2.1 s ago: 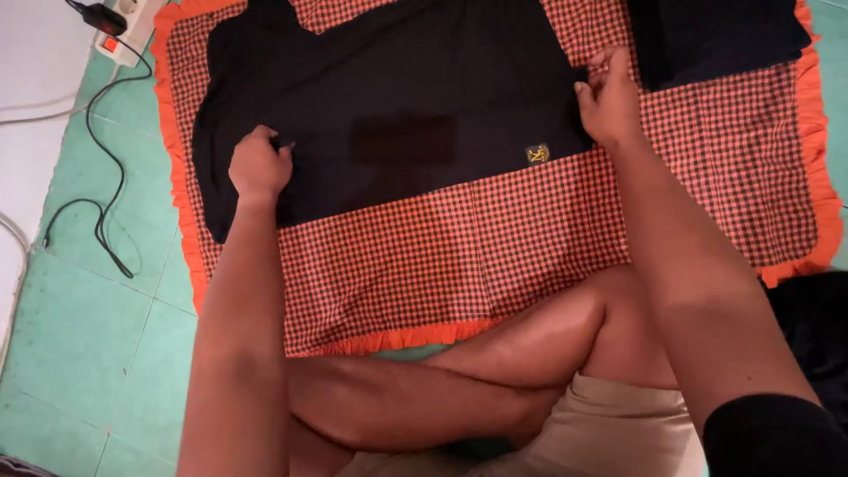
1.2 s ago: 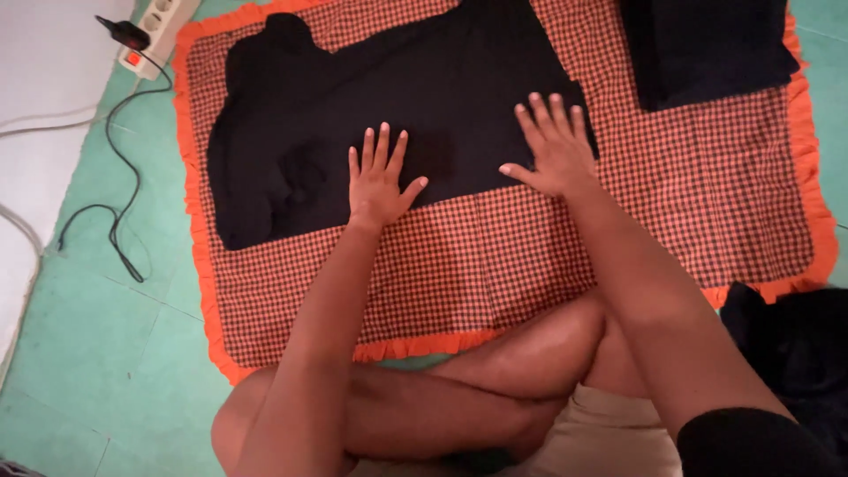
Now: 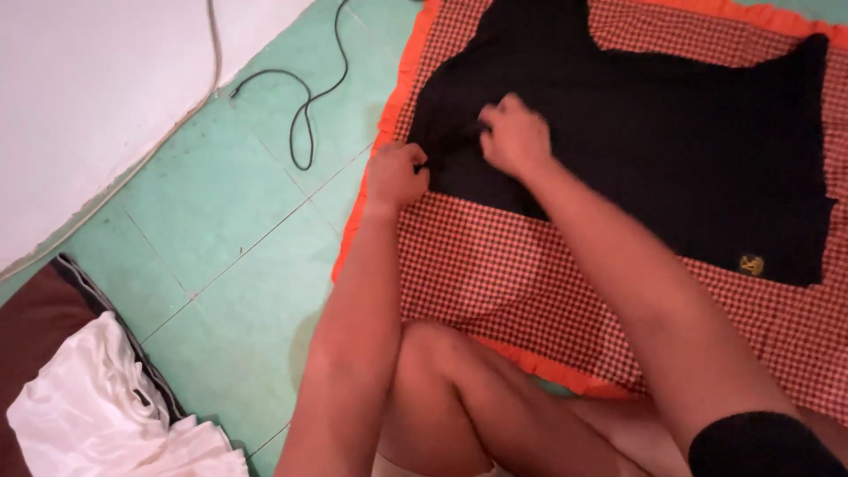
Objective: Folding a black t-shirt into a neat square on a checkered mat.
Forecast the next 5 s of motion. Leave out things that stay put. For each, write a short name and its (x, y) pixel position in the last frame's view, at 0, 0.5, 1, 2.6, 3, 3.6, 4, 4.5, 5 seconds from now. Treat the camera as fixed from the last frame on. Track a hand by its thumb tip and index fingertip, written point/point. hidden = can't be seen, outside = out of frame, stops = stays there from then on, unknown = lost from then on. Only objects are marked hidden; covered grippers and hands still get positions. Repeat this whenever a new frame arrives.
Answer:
black t-shirt with yellow logo: (623, 146) (618, 143) (621, 138) (600, 140) (581, 136) (594, 137) (603, 137) (603, 138) (587, 136)
left hand: (425, 172)/(422, 162) (411, 170)/(412, 168) (408, 156)/(406, 162) (412, 160)/(403, 165) (412, 158)/(404, 164) (411, 160)/(401, 165) (413, 159)/(402, 166) (413, 158)/(403, 165) (498, 168)/(502, 122)
right hand: (484, 137)/(484, 123) (463, 108)/(480, 87) (531, 87)/(515, 84) (524, 67)/(520, 40) (538, 3)/(540, 11) (555, 51)/(584, 56) (554, 74)/(567, 58) (590, 68)/(610, 42) (535, 60)/(555, 35)

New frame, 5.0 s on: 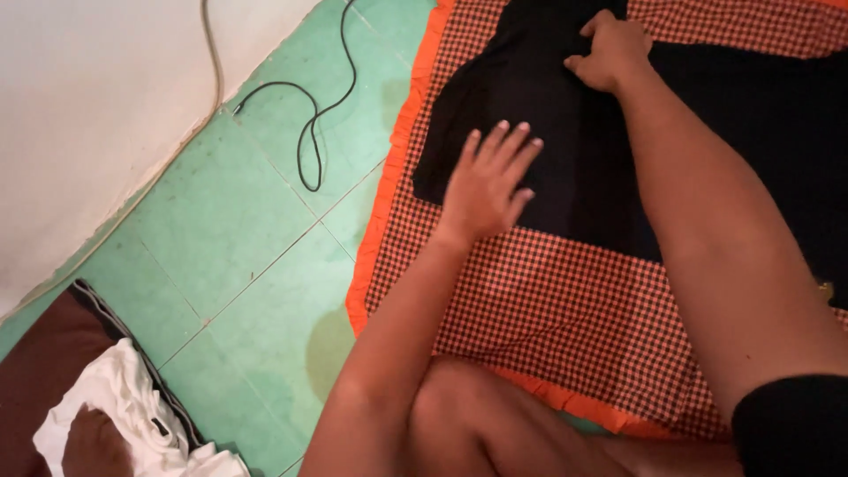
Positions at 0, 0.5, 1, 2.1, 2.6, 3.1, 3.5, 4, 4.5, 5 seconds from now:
black t-shirt with yellow logo: (625, 148) (640, 148) (664, 153) (671, 152) (672, 145) (667, 145) (668, 147) (673, 139) (675, 149) (675, 150)
left hand: (524, 189)/(529, 139) (511, 190)/(488, 135) (507, 194)/(483, 135) (483, 164)/(479, 149) (486, 128)/(485, 117) (475, 117)/(481, 111) (481, 142)/(483, 116) (491, 140)/(489, 120) (486, 169)/(497, 136) (494, 177)/(501, 144)
right hand: (564, 61)/(586, 30) (584, 42)/(595, 24) (537, 179)/(512, 167) (575, 158)/(575, 134) (575, 154)/(573, 139) (581, 151)/(579, 136) (576, 159)/(578, 134) (574, 161)/(578, 133) (576, 172)/(571, 140) (579, 185)/(572, 153)

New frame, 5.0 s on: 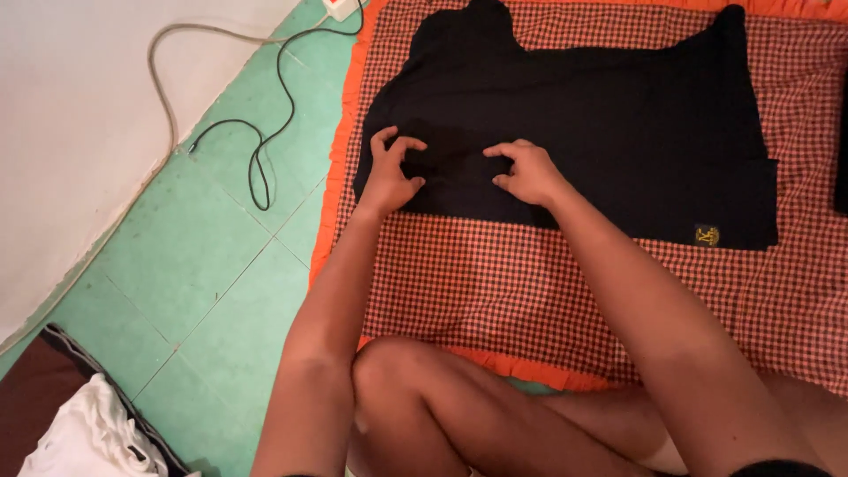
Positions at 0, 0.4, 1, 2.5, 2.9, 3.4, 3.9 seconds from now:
left hand: (421, 179)/(421, 150) (408, 154)/(400, 140) (401, 117)/(399, 111) (425, 179)/(416, 133) (423, 182)/(418, 136) (423, 179)/(419, 136) (450, 165)/(438, 120)
right hand: (497, 177)/(487, 151) (495, 183)/(489, 146) (498, 177)/(494, 137) (493, 167)/(489, 140) (493, 172)/(495, 132) (494, 183)/(495, 136) (460, 185)/(470, 136)

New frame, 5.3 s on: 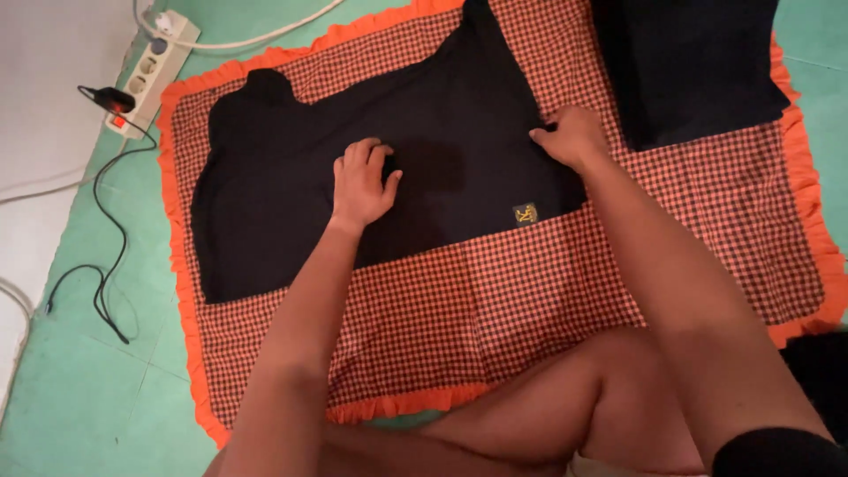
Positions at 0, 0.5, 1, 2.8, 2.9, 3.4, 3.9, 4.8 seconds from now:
black t-shirt with yellow logo: (384, 166) (390, 170) (405, 169) (393, 157) (392, 152) (374, 144) (375, 145) (382, 143)
left hand: (399, 175)/(388, 154) (347, 133)/(333, 100) (307, 110)/(308, 100) (311, 99)/(301, 81) (367, 115)/(359, 98) (440, 204)/(427, 162) (437, 203)/(410, 158) (390, 163)/(384, 162)
right hand: (537, 129)/(551, 122) (526, 111)/(537, 90) (530, 56)/(508, 34) (508, 42)/(515, 40) (492, 71)/(517, 19) (458, 203)/(451, 163) (522, 142)/(537, 100) (548, 117)/(551, 107)

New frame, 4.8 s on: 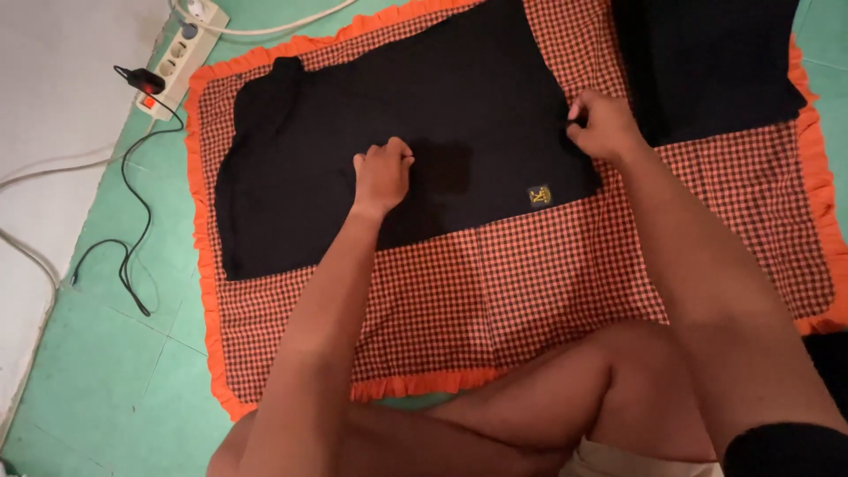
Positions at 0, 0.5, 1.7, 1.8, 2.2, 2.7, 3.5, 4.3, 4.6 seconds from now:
left hand: (408, 160)/(402, 159) (423, 167)/(408, 155) (459, 217)/(444, 173) (451, 216)/(437, 172) (332, 177)/(324, 164) (329, 185)/(308, 175) (322, 185)/(312, 172) (267, 218)/(234, 196) (252, 201)/(225, 190)
right hand: (570, 119)/(572, 110) (558, 148)/(560, 114) (494, 210)/(502, 150) (494, 209)/(508, 145) (494, 210)/(510, 145) (493, 209)/(508, 143) (492, 210)/(507, 144) (500, 210)/(530, 138) (503, 196)/(532, 137)

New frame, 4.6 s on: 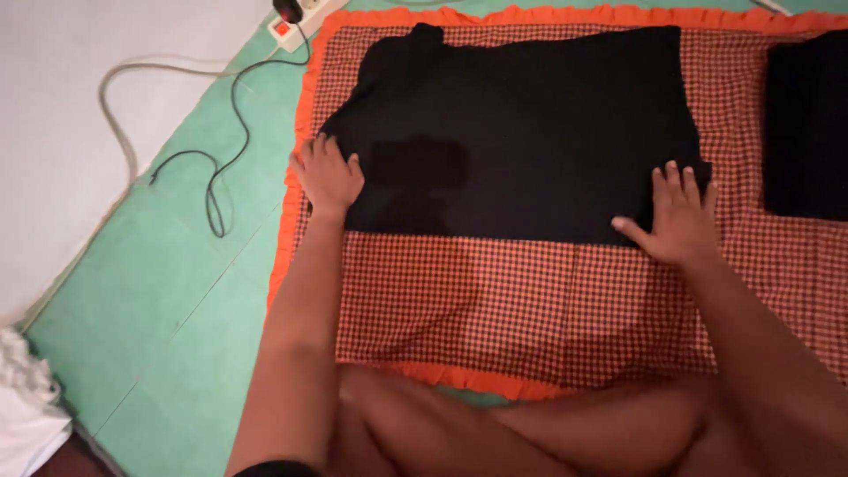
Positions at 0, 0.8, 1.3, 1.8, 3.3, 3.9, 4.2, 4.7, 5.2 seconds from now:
black t-shirt with yellow logo: (514, 140) (523, 154) (512, 178) (501, 180) (484, 178) (485, 177) (483, 176) (487, 176) (496, 180)
left hand: (356, 155)/(333, 137) (370, 66)/(375, 49) (331, 139)/(339, 123) (415, 206)/(424, 179) (327, 163)/(322, 135) (323, 156)/(320, 133) (314, 146)/(319, 130) (310, 147)/(316, 130) (335, 185)/(319, 172)

